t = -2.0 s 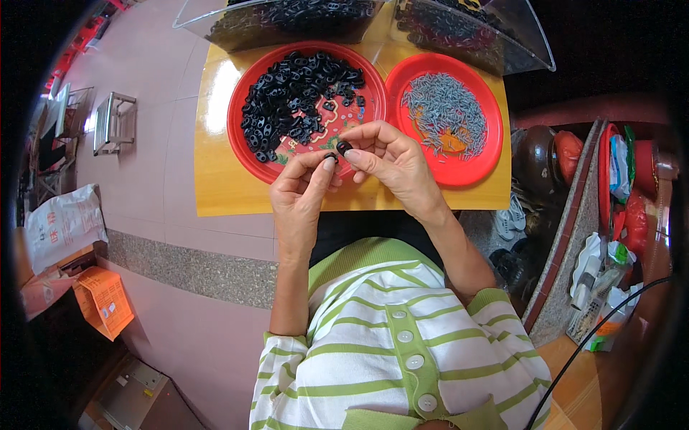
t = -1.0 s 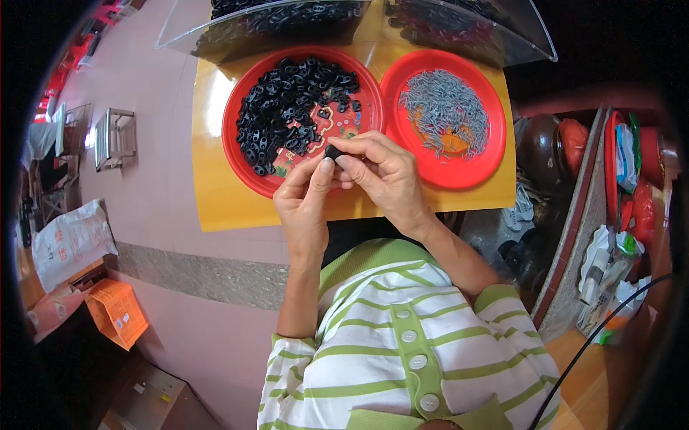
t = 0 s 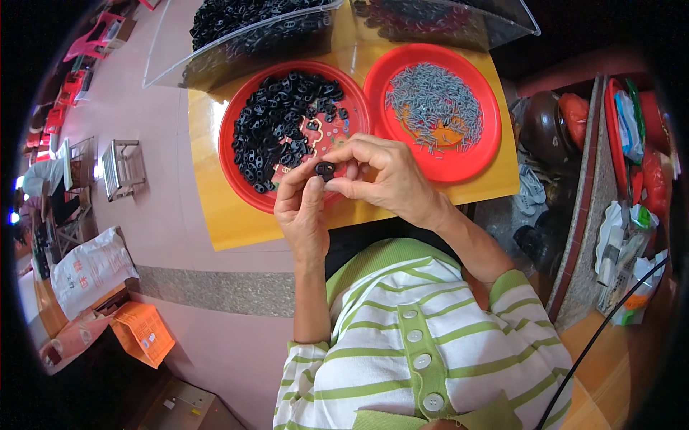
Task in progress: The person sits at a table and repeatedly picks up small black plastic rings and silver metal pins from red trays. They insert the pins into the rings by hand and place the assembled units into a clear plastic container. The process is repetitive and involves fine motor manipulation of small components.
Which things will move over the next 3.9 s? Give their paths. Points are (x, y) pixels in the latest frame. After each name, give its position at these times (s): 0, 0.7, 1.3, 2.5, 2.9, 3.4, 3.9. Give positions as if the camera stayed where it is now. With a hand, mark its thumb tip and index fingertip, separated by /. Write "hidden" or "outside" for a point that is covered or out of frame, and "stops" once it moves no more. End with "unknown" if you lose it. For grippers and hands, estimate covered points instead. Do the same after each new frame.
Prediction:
left hand: (312, 180)/(310, 162) (328, 182)/(325, 168) (318, 179)/(316, 164) (316, 132)/(308, 125) (334, 152)/(327, 151) (358, 225)/(368, 209) (353, 215)/(363, 202)
right hand: (338, 184)/(331, 162) (343, 187)/(344, 173) (336, 180)/(334, 165) (440, 120)/(440, 113) (425, 151)/(429, 144) (439, 132)/(439, 128) (423, 153)/(420, 147)

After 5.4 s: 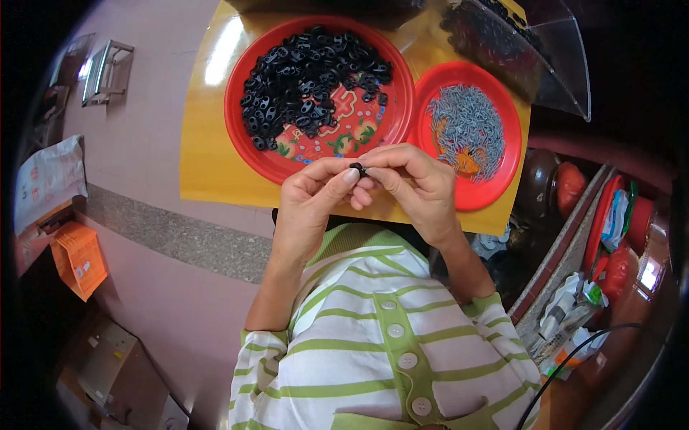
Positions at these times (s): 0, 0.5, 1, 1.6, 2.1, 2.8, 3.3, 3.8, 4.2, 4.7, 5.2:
small black plastic insert: (357, 169) (331, 168) (327, 174) (326, 158) (333, 154) (339, 160) (341, 157) (357, 163) (363, 184) (358, 189) (357, 195)
black plastic ring: hidden hidden (308, 127) (348, 139) (351, 146) (347, 156) (345, 157) (358, 162) (365, 183) (359, 188) (359, 194)
silver metal pin: (365, 169) (338, 168) hidden hidden hidden hidden hidden hidden hidden hidden hidden
left hand: (350, 171)/(362, 166) (326, 172)/(336, 167) (320, 177)/(330, 171) (320, 160)/(331, 154) (328, 158)/(336, 152) (335, 165)/(343, 155) (328, 157)/(338, 156) (347, 171)/(349, 145) (354, 191)/(359, 173) (353, 200)/(350, 178) (351, 206)/(351, 186)
right hand: (377, 171)/(372, 161) (352, 160)/(345, 154) (314, 127)/(314, 117) (362, 140)/(352, 126) (366, 151)/(357, 134) (362, 161)/(353, 149) (354, 174)/(354, 147) (363, 183)/(363, 158) (365, 197)/(366, 179) (363, 209)/(364, 176) (363, 210)/(362, 184)

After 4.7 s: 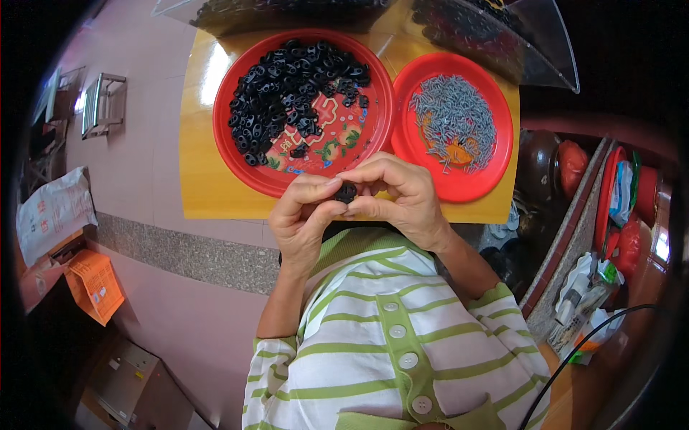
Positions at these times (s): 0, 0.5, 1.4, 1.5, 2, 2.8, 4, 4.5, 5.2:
small black plastic insert: (344, 192) (344, 199) (501, 28) (505, 24) hidden hidden hidden hidden hidden
black plastic ring: (346, 191) (346, 198) (501, 28) (505, 24) hidden hidden hidden hidden hidden
small black plastic insert: (299, 150) (299, 150) (299, 150) (295, 154) (295, 155) (373, 187) (373, 172) (361, 168) (341, 163)
silver metal pin: hidden hidden hidden hidden hidden hidden (407, 169) (371, 172) (355, 163)
left hand: (341, 204)/(334, 183) (340, 210)/(337, 191) (302, 164)/(294, 142) (297, 163)/(290, 142) (295, 167)/(290, 163) (375, 197)/(362, 194) (384, 174)/(390, 157) (364, 173)/(364, 155) (337, 166)/(344, 155)
right hand: (352, 211)/(349, 179) (352, 212)/(347, 187) (468, 68)/(470, 53) (501, 47)/(506, 35) (451, 160)/(452, 155) (453, 152)/(454, 145) (422, 175)/(418, 167) (387, 183)/(385, 172) (368, 166)/(367, 155)

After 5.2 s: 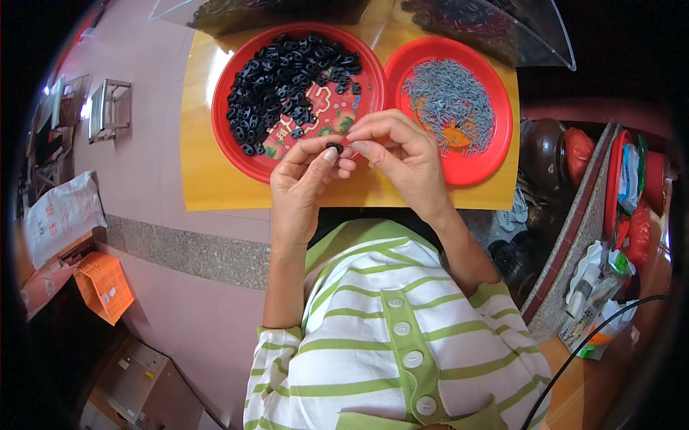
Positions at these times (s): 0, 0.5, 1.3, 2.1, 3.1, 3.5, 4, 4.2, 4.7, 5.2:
small black plastic insert: (335, 147) (328, 151) (331, 154) (319, 150) (321, 143) (323, 138) (325, 141) stops
left hand: (330, 150)/(337, 139) (320, 157)/(330, 145) (326, 157)/(337, 152) (313, 153)/(325, 146) (317, 146)/(324, 138) (322, 145)/(325, 129) (324, 146)/(329, 136) stops
right hand: (360, 147)/(358, 137) (344, 145)/(338, 141) (347, 150)/(343, 144) (289, 113)/(291, 101) (353, 131)/(342, 118) (351, 135)/(344, 122) (356, 135)/(350, 118) (356, 138)/(346, 122) (353, 139)/(341, 129) (350, 138)/(341, 128)

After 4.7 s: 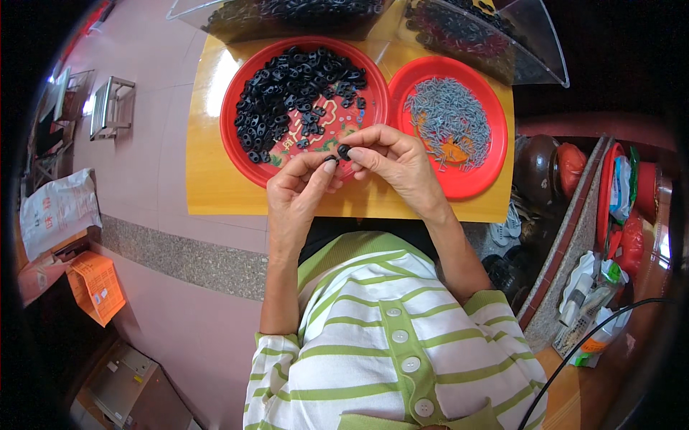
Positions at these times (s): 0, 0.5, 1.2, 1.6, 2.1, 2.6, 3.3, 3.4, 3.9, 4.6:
small black plastic insert: (331, 159) (331, 156) (331, 157) (334, 157) (333, 152) (339, 152) (347, 170) (347, 172) (431, 45) hidden
black plastic ring: (344, 152) (343, 149) (337, 151) (336, 154) (337, 150) (341, 151) (348, 169) (348, 171) (431, 45) hidden
left hand: (328, 165)/(334, 156) (328, 162)/(332, 151) (328, 161)/(335, 149) (326, 162)/(334, 150) (321, 156)/(331, 148) (326, 157)/(334, 148) (338, 178)/(342, 162) (338, 178)/(341, 164) (318, 130)/(311, 116) (305, 120)/(306, 112)
right hand: (358, 152)/(347, 141) (355, 150)/(346, 140) (349, 155)/(341, 145) (349, 154)/(340, 146) (346, 162)/(340, 144) (345, 166)/(347, 138) (352, 185)/(351, 167) (351, 185)/(351, 169) (434, 59)/(432, 46) (439, 126)/(442, 122)

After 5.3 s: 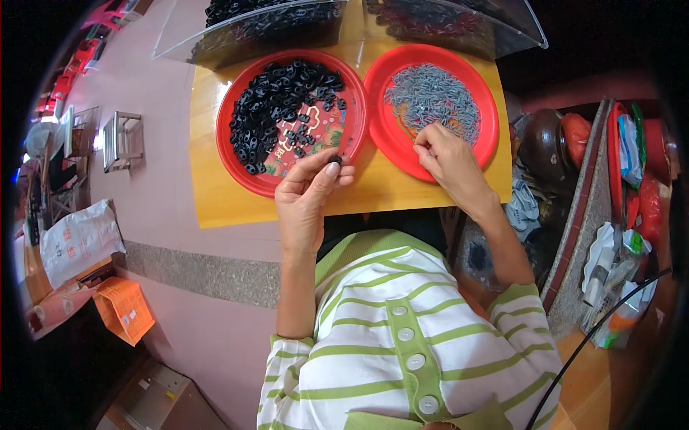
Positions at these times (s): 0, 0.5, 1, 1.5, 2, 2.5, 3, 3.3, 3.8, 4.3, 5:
small black plastic insert: (335, 160) (339, 159) (335, 160) (331, 165) (323, 164) (309, 169) (305, 169) (306, 167) (305, 159) (311, 165) (314, 168)
silver metal pin: hidden (401, 143) (339, 154) (335, 161) (326, 160) (312, 167) hidden hidden hidden hidden hidden
black plastic ring: hidden hidden hidden hidden hidden hidden hidden hidden (313, 143) (322, 153) (320, 163)
left hand: (331, 167)/(331, 149) (332, 164)/(333, 150) (331, 166)/(336, 154) (327, 169)/(335, 160) (320, 170)/(326, 160) (308, 173)/(313, 164) (302, 172)/(308, 163) (303, 171)/(308, 163) (302, 162)/(306, 155) (313, 169)/(314, 160) (312, 176)/(313, 162)
right hand: (421, 150)/(426, 145) (410, 151)/(406, 143) (349, 152)/(343, 148) (343, 162)/(339, 158) (336, 159)/(330, 156) (320, 163)/(315, 159) (281, 132)/(279, 123) (278, 133)/(276, 124) (323, 141)/(320, 144) (332, 156)/(331, 157) (331, 166)/(332, 166)

